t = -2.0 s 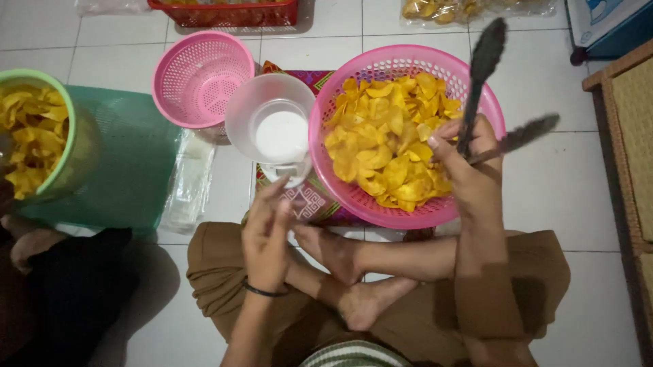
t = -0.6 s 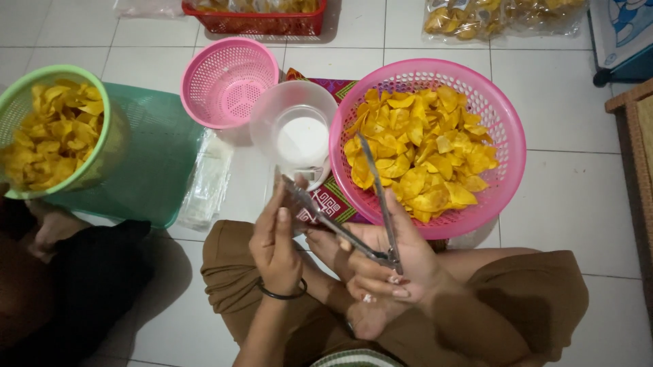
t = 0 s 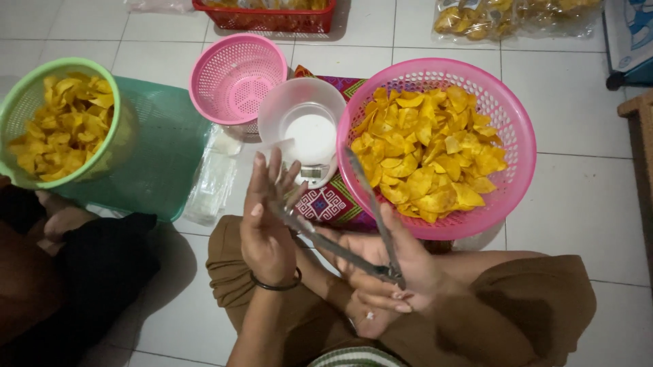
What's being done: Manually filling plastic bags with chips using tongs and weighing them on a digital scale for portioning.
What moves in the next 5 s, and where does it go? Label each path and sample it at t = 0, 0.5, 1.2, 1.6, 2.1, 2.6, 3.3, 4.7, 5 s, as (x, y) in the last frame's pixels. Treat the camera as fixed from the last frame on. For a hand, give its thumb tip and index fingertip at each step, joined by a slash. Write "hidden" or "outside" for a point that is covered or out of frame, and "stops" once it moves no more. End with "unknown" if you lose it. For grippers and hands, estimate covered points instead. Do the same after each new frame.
metal tongs: (359, 234) (360, 231) (373, 213) (448, 180) (446, 184) (426, 195) (344, 239) (333, 231) (336, 231)
clear plastic bag: (286, 178) (279, 172) (298, 185) (335, 182) (263, 166) (245, 183) (306, 174) (264, 192) (275, 197)
left hand: (259, 206)/(261, 155) (279, 214)/(273, 160) (321, 220)/(325, 193) (349, 233)/(360, 216) (282, 204)/(284, 178) (239, 196)/(185, 163) (258, 196)/(271, 167) (285, 231)/(289, 163) (262, 192)/(263, 148)
right hand: (390, 206)/(348, 268) (388, 200)/(345, 257) (401, 186)/(357, 233) (503, 174)/(411, 192) (504, 180)/(411, 204) (483, 181)/(395, 211) (374, 213)/(331, 264) (353, 247)/(346, 249) (365, 257)/(360, 248)

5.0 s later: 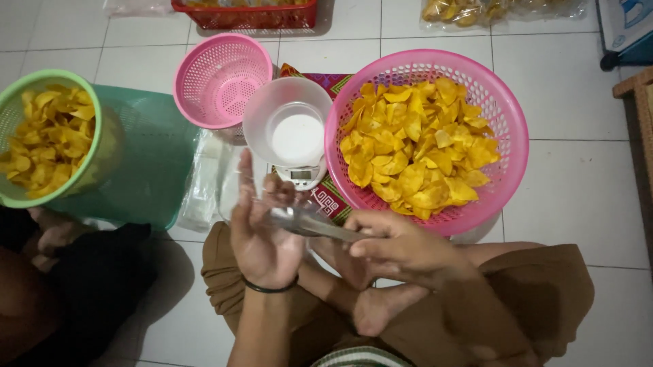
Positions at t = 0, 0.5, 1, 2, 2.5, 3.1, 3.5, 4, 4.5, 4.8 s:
metal tongs: (326, 229) (353, 231) (335, 230) (352, 281) (423, 234) (413, 181) (424, 164) (437, 144) (472, 134) (474, 138)
clear plastic bag: (260, 199) (263, 213) (296, 219) (338, 272) (398, 229) (396, 172) (402, 159) (397, 159) (331, 81) (351, 104)
left hand: (246, 195)/(245, 149) (223, 198)/(221, 156) (295, 204)/(293, 181) (350, 268)/(375, 253) (369, 276)/(353, 246) (418, 185)/(407, 147) (376, 164)/(373, 131) (363, 147)/(352, 134) (338, 94)/(329, 95) (358, 117)/(340, 109)
right hand: (357, 254)/(352, 245) (379, 249)/(385, 238) (347, 254)/(356, 226) (365, 300)/(365, 270) (427, 268)/(436, 225) (407, 200)/(402, 157) (435, 189)/(422, 155) (443, 164)/(440, 130) (464, 155)/(469, 119) (462, 151)/(471, 131)

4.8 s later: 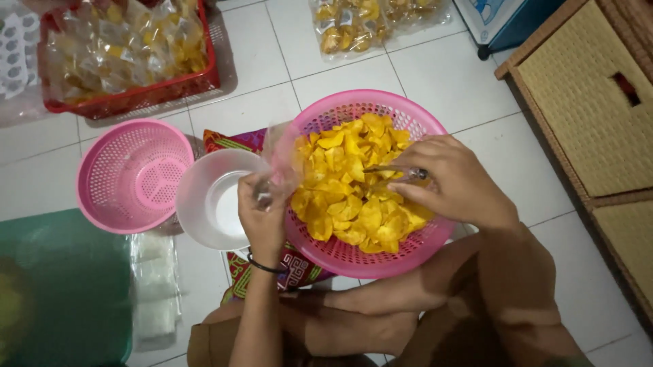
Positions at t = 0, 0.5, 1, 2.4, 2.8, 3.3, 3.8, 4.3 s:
metal tongs: (398, 174) (510, 142) (478, 142) (445, 132) (437, 132) (433, 133) (371, 175) (389, 162)
clear plastic bag: (278, 168) (316, 174) (321, 178) (324, 174) (327, 178) (325, 178) (329, 177) (343, 189)
left hand: (288, 179)/(268, 176) (300, 191)/(280, 177) (302, 189)/(284, 177) (297, 195)/(281, 177) (302, 196)/(288, 176) (297, 193)/(285, 174) (313, 189)/(292, 174) (342, 211)/(302, 172)
right hand: (392, 189)/(393, 168) (540, 151)/(524, 133) (509, 148)/(487, 125) (478, 124)/(459, 121) (468, 125)/(453, 124) (462, 125)/(446, 126) (398, 163)/(393, 173) (406, 150)/(402, 157)

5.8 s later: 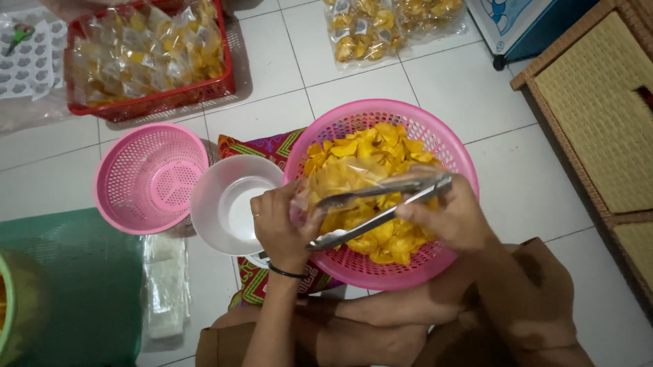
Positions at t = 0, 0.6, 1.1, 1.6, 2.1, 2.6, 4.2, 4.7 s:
metal tongs: (372, 207) (521, 144) (479, 148) (394, 181) (396, 197) stops
clear plastic bag: (342, 192) (336, 182) (334, 184) (116, 262) outside (166, 366) hidden hidden
left hand: (331, 204)/(300, 183) (317, 197)/(289, 182) (323, 198)/(293, 184) (158, 261)/(115, 264) outside (182, 350)/(159, 342) unknown
right hand: (393, 213)/(393, 196) (565, 154)/(556, 129) (497, 148)/(487, 140) (390, 209)/(395, 164) (434, 222)/(431, 197) (546, 184)/(541, 170) (525, 217)/(523, 202) (537, 209)/(538, 197)

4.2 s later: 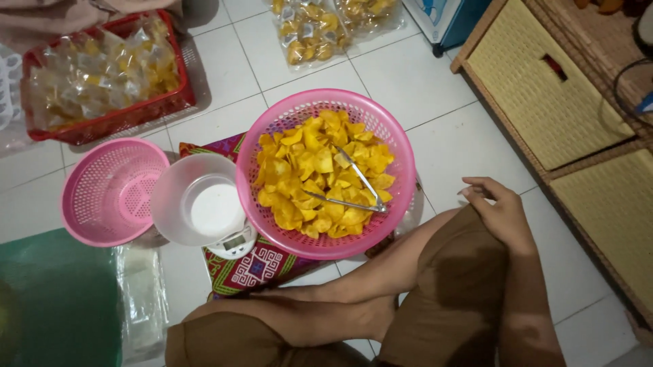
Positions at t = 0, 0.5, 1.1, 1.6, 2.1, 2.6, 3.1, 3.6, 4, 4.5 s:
clear plastic bag: hidden hidden (335, 283) (320, 275) (348, 278) (357, 270) (348, 264) (347, 265) (332, 286) (332, 286)
clear plastic bag: hidden hidden hidden hidden hidden hidden hidden hidden (422, 100) (350, 166)
right hand: (466, 195)/(464, 182) (474, 186)/(475, 176) (341, 336)/(326, 296) (379, 292)/(366, 265) (450, 209)/(447, 185) (405, 165)/(413, 162) (374, 140)/(380, 141) (385, 133)/(386, 137) (437, 91)/(434, 90) (369, 130)/(363, 129)

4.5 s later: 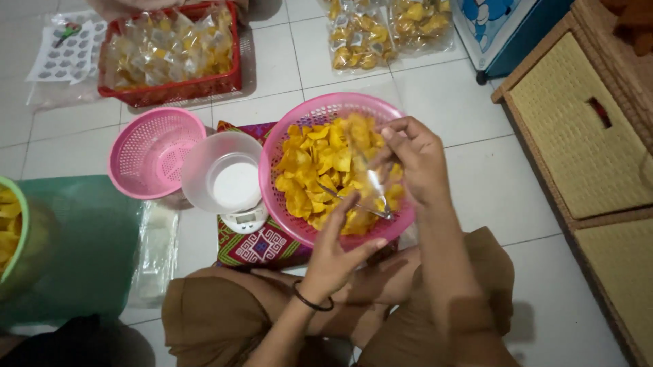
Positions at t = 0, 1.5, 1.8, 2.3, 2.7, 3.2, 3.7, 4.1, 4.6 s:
metal tongs: (365, 194) (360, 164) (345, 185) (342, 182) (343, 184) (335, 195) (339, 192) (337, 194) (372, 180)
clear plastic bag: (367, 163) (265, 177) (261, 161) (269, 157) (271, 159) (264, 157) (262, 162) (256, 173) (277, 171)
left hand: (382, 243)/(355, 197) (248, 194)/(241, 173) (250, 172)/(239, 146) (259, 179)/(246, 148) (254, 180)/(249, 151) (251, 184)/(245, 155) (251, 175)/(248, 172) (262, 182)/(260, 181) (249, 220)/(251, 205)
right hand: (391, 131)/(386, 130) (355, 186)/(357, 139) (366, 189)/(321, 143) (362, 157)/(305, 148) (361, 161)/(306, 154) (353, 160)/(292, 167) (360, 172)/(303, 159) (355, 179)/(304, 161) (395, 165)/(338, 140)

